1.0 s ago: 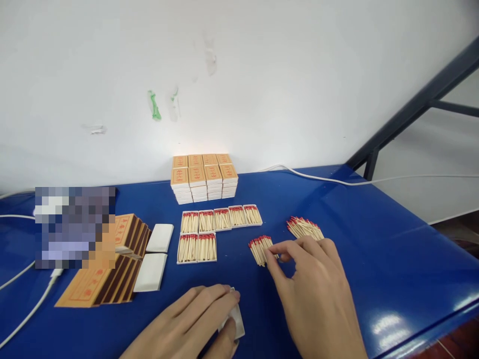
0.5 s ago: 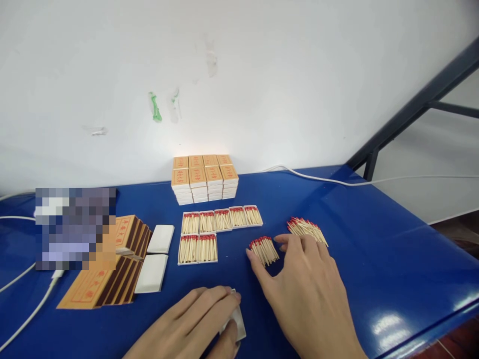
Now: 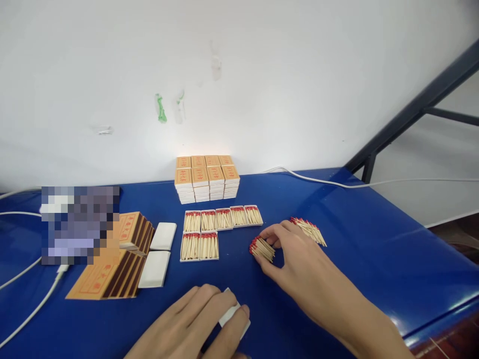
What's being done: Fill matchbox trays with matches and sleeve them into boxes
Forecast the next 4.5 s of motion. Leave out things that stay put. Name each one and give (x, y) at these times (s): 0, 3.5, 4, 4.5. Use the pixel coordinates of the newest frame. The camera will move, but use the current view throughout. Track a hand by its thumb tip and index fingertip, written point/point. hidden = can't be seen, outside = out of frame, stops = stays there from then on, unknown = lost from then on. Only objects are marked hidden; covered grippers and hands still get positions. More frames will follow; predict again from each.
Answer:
single red-tipped match: hidden (294, 237) (292, 238) (265, 249)
right hand: (263, 250)/(262, 249) (300, 237)/(300, 246) (302, 238)/(300, 251) (272, 249)/(271, 260)

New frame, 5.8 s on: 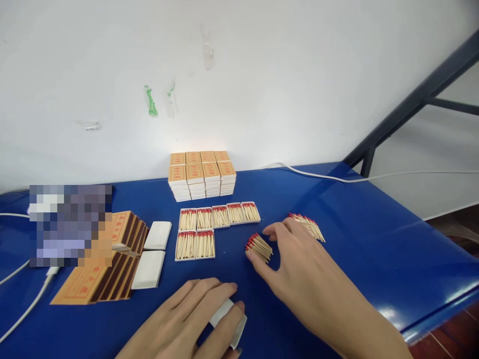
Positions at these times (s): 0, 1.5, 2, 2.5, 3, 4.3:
white matchbox tray: (228, 321) (224, 326) (230, 309) (228, 310) (231, 309) (233, 308)
bunch of red-tipped matches: (259, 248) (267, 240) (244, 292) (228, 304) (235, 306) (234, 306)
left hand: (231, 332)/(241, 310) (197, 335)/(213, 323) (212, 318)/(227, 299) (212, 313)/(218, 305) (216, 315)/(223, 299) (225, 316)/(232, 294)
right hand: (256, 245)/(265, 249) (266, 242)/(268, 249) (250, 294)/(243, 304) (236, 319)/(233, 333) (234, 324)/(232, 318) (240, 313)/(242, 314)

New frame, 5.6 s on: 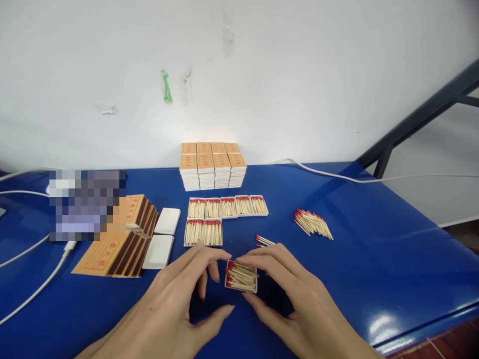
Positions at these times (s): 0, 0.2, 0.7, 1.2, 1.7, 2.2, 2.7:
white matchbox tray: (241, 276) (240, 279) (238, 273) (236, 271) (234, 276) (235, 284) (237, 287)
bunch of red-tipped matches: (241, 276) (240, 279) (238, 273) (237, 271) (234, 276) (235, 284) (237, 287)
few loose red-tipped matches: (265, 241) (265, 241) (265, 241) (265, 241) (265, 241) (267, 243) (267, 255)
left hand: (214, 298)/(229, 259) (221, 291)/(233, 271) (222, 290)/(242, 282) (216, 288)/(234, 276) (225, 286)/(232, 266) (229, 291)/(229, 271) (227, 295)/(229, 276)
right hand: (253, 288)/(236, 267) (250, 288)/(237, 266) (255, 284)/(241, 259) (263, 288)/(241, 258) (259, 291)/(239, 252) (272, 248)/(269, 242) (276, 256)/(271, 260)

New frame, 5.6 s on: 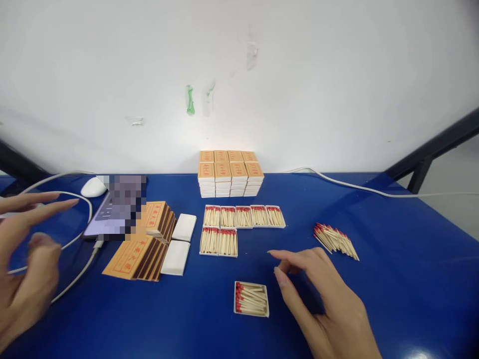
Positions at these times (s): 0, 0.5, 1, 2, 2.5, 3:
white matchbox tray: (251, 299) (252, 300) (255, 300) (260, 282) (256, 288) (254, 289)
bunch of red-tipped matches: (251, 299) (254, 301) (256, 300) (260, 282) (256, 288) (254, 289)
right hand: (282, 274)/(273, 257) (286, 284)/(273, 272) (292, 285)/(282, 270) (268, 307)/(263, 255) (258, 306)/(253, 267) (263, 304)/(249, 265)

